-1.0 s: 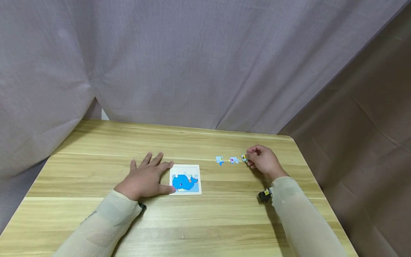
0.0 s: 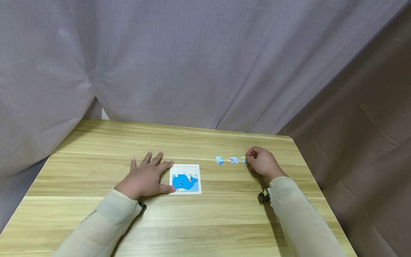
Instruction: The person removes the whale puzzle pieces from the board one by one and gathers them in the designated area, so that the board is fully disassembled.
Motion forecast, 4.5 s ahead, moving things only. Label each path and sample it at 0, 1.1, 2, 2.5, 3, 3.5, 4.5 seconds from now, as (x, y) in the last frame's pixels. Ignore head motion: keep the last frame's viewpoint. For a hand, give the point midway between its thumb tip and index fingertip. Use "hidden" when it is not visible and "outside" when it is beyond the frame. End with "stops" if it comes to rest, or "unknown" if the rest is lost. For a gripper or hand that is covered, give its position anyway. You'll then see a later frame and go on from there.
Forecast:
blue whale forehead puzzle piece: (177, 178) (177, 178) (177, 178) (176, 178) (177, 178) (179, 176) (200, 166)
right hand: (253, 156) (200, 170) (183, 176) (183, 177) (183, 177) (184, 177) (207, 164)

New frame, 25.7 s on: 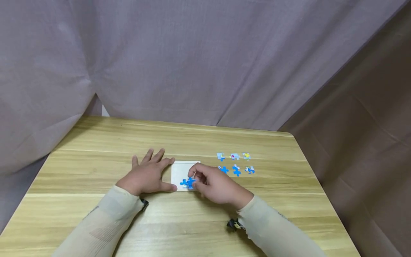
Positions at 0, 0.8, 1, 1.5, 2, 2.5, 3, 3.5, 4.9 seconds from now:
whale chin corner puzzle piece: (191, 183) (224, 182) (226, 183) (226, 185) (225, 184) (224, 187) hidden hidden hidden
right hand: (198, 179) (231, 176) (234, 178) (233, 180) (233, 179) (225, 178) (205, 181) (194, 181) (193, 181)

